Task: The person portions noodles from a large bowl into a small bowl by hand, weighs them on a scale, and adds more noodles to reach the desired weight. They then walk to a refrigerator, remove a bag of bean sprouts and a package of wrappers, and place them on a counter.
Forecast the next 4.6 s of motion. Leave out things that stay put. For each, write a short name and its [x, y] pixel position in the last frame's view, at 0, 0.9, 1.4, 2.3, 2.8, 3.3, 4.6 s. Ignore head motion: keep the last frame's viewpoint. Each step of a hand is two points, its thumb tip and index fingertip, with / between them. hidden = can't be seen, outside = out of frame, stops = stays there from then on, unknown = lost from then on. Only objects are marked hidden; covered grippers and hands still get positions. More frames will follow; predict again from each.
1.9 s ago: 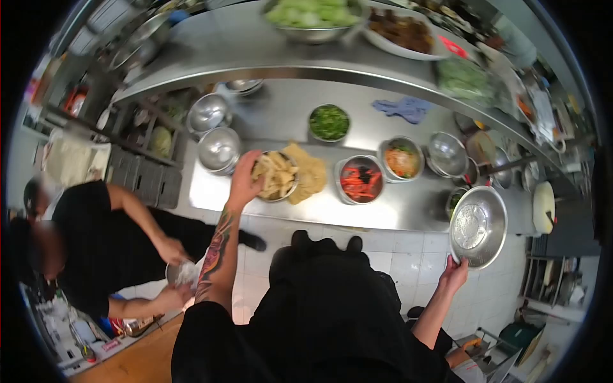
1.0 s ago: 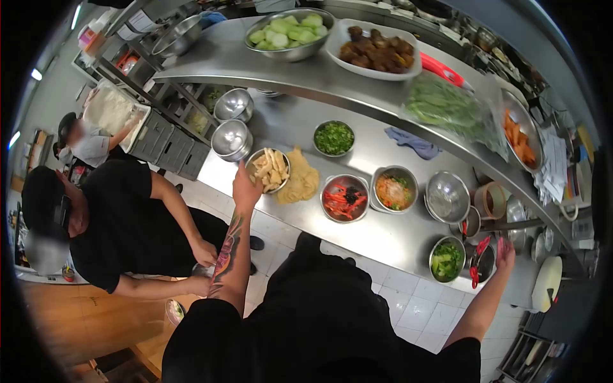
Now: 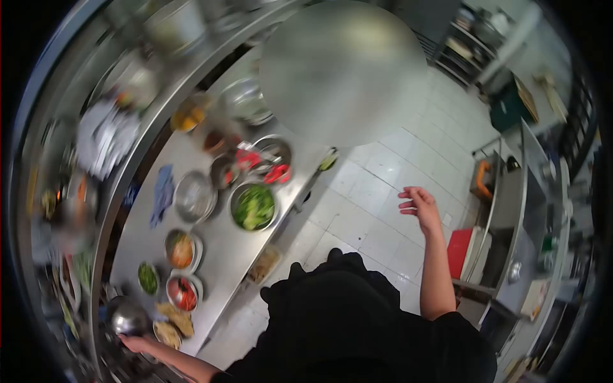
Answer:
small steel portion bowl: [126, 318] [359, 61] [352, 53] stops
large steel colander of noodles: hidden hidden hidden [408, 123] [409, 110] [404, 104] [390, 96]
left hand: [120, 328]/[122, 326] [356, 79]/[358, 70] [352, 78]/[346, 85] [441, 142]/[430, 147] [443, 135]/[430, 140] [439, 123]/[428, 130] [426, 113]/[415, 120]
right hand: [411, 187]/[404, 187] [410, 114]/[408, 118] [375, 85]/[373, 87] [415, 78]/[410, 74] [427, 61]/[425, 60] [426, 47]/[416, 40] [395, 75]/[391, 76]

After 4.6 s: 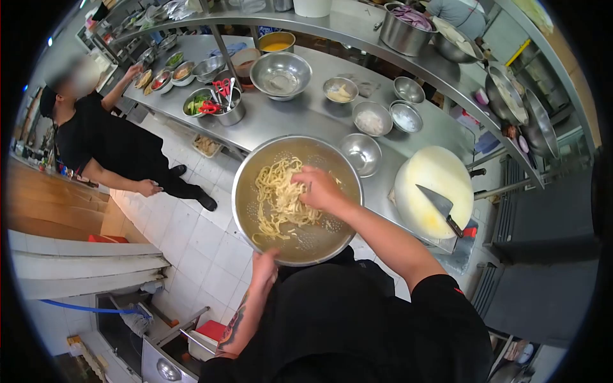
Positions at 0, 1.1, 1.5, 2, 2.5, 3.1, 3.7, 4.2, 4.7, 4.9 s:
large steel colander of noodles: [297, 200] [285, 157] [283, 157] [270, 164] [279, 161] [287, 153] [299, 153] [280, 167] [300, 157] [305, 153]
left hand: [277, 247]/[272, 235] [273, 206]/[267, 194] [268, 205]/[264, 194] [252, 213]/[248, 202] [263, 206]/[259, 195] [275, 198]/[270, 188] [277, 202]/[273, 189] [262, 218]/[256, 205] [281, 206]/[277, 195] [283, 203]/[278, 193]
right hand: [305, 190]/[297, 181] [363, 149]/[362, 137] [369, 155]/[368, 149] [322, 174]/[327, 165] [381, 127]/[375, 126] [362, 129]/[360, 123] [284, 165]/[284, 148] [294, 185]/[282, 179] [330, 133]/[322, 125] [347, 108]/[343, 97]

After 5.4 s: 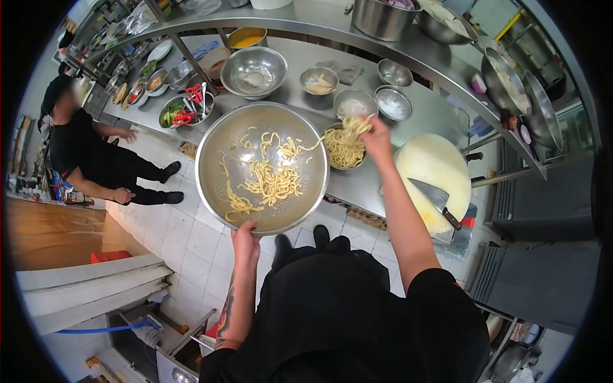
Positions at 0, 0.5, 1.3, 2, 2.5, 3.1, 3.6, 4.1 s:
small steel portion bowl: [343, 147] [343, 147] [343, 147] [343, 147] [300, 181] [146, 270] [99, 266] [65, 218]
large steel colander of noodles: [262, 169] [276, 160] [273, 239] [377, 224] [384, 225] hidden hidden hidden
left hand: [253, 220]/[248, 208] [261, 215]/[255, 202] [253, 284]/[250, 269] [328, 166]/[319, 164] [284, 197]/[283, 197] [161, 272]/[161, 275] [116, 270]/[117, 272] [74, 224]/[75, 224]
right hand: [360, 130]/[358, 118] [339, 135]/[338, 127] [320, 254]/[319, 243] [376, 239]/[377, 235] [369, 220]/[363, 224] [158, 263]/[149, 245] [107, 267]/[99, 257] [76, 230]/[76, 223]

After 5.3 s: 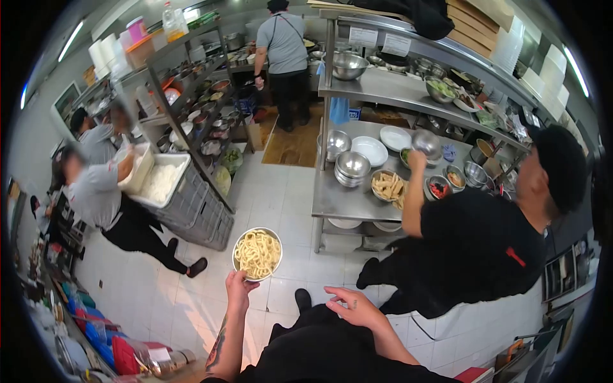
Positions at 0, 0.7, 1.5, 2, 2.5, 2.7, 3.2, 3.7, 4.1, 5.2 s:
small steel portion bowl: [258, 254] [136, 124] [171, 99] [163, 73] [159, 81] stops
empty steel bowl: hidden [157, 74] [163, 66] [203, 44] [218, 67] [216, 75] [209, 88] [201, 92] [168, 162] [151, 196]
left hand: [242, 268]/[244, 265] [125, 133]/[129, 134] [153, 102]/[155, 100] [163, 74]/[162, 78] [158, 80]/[157, 86] [158, 79]/[157, 86] [163, 72]/[158, 83] [196, 110]/[195, 117] [170, 167]/[167, 170] [155, 200]/[155, 207]
right hand: [329, 302]/[327, 287] [249, 175]/[250, 171] [168, 71]/[168, 68] [214, 46]/[213, 46] [229, 71]/[225, 69] [226, 77]/[222, 77] [220, 89]/[216, 89] [209, 82]/[199, 83] [211, 98]/[202, 102] [204, 98]/[199, 100]

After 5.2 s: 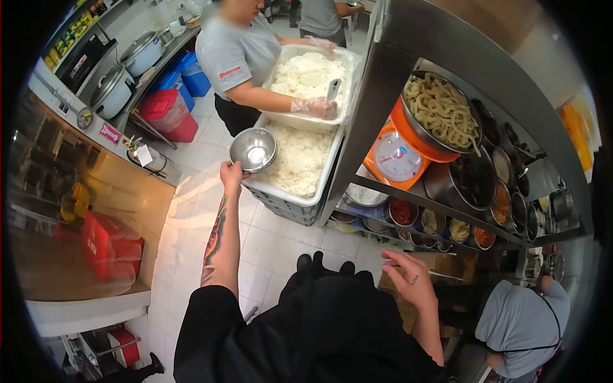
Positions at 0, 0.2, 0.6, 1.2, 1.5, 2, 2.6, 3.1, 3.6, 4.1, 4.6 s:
handful of noodles: hidden hidden hidden hidden hidden [451, 94] [465, 107] [470, 125] [444, 146] [451, 148] [293, 274]
left hand: [240, 161]/[236, 160] [239, 165]/[232, 162] [338, 203]/[353, 200] [465, 96]/[453, 71] [454, 55]/[451, 43] [463, 71]/[452, 61] [485, 105]/[474, 98] [492, 112]/[493, 121] [476, 130]/[468, 124] [484, 135]/[475, 128] [310, 270]/[307, 266]
right hand: [386, 266]/[386, 251] [426, 252]/[425, 239] [466, 109]/[477, 88] [488, 86]/[473, 59] [447, 109]/[442, 72] [446, 60]/[443, 50] [458, 56]/[454, 53] [452, 55]/[433, 43] [458, 80]/[444, 61] [472, 76]/[463, 65] [469, 96]/[466, 100]

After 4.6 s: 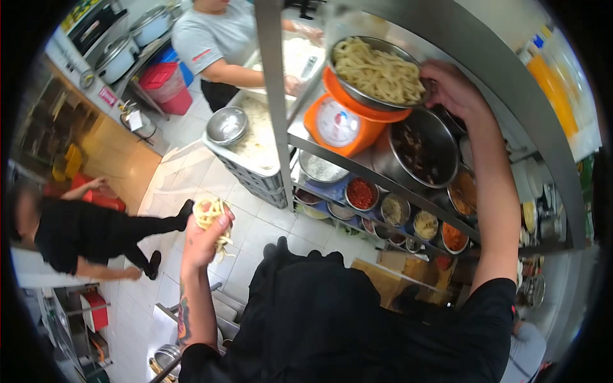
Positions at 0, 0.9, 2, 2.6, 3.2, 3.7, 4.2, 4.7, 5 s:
small steel portion bowl: [377, 73] [198, 199] [141, 168] [126, 269] [170, 350] [167, 347] [164, 345] [121, 354] [120, 366]
handful of noodles: [211, 216] [100, 218] [151, 304] [193, 285] [293, 227] [298, 264] [175, 311] [136, 318] [100, 344]
left hand: [226, 215]/[228, 214] [104, 212]/[107, 213] [142, 293]/[150, 294] [179, 285]/[185, 282] [289, 238]/[288, 236] [286, 271]/[285, 266] [168, 310]/[171, 307] [132, 317]/[134, 313] [95, 339]/[100, 340]
right hand: [420, 65]/[418, 70] [232, 190]/[234, 192] [147, 147]/[148, 146] [115, 253]/[115, 248] [156, 337]/[157, 337] [152, 335]/[152, 333] [153, 334]/[151, 331] [115, 343]/[114, 340] [104, 350]/[110, 349]

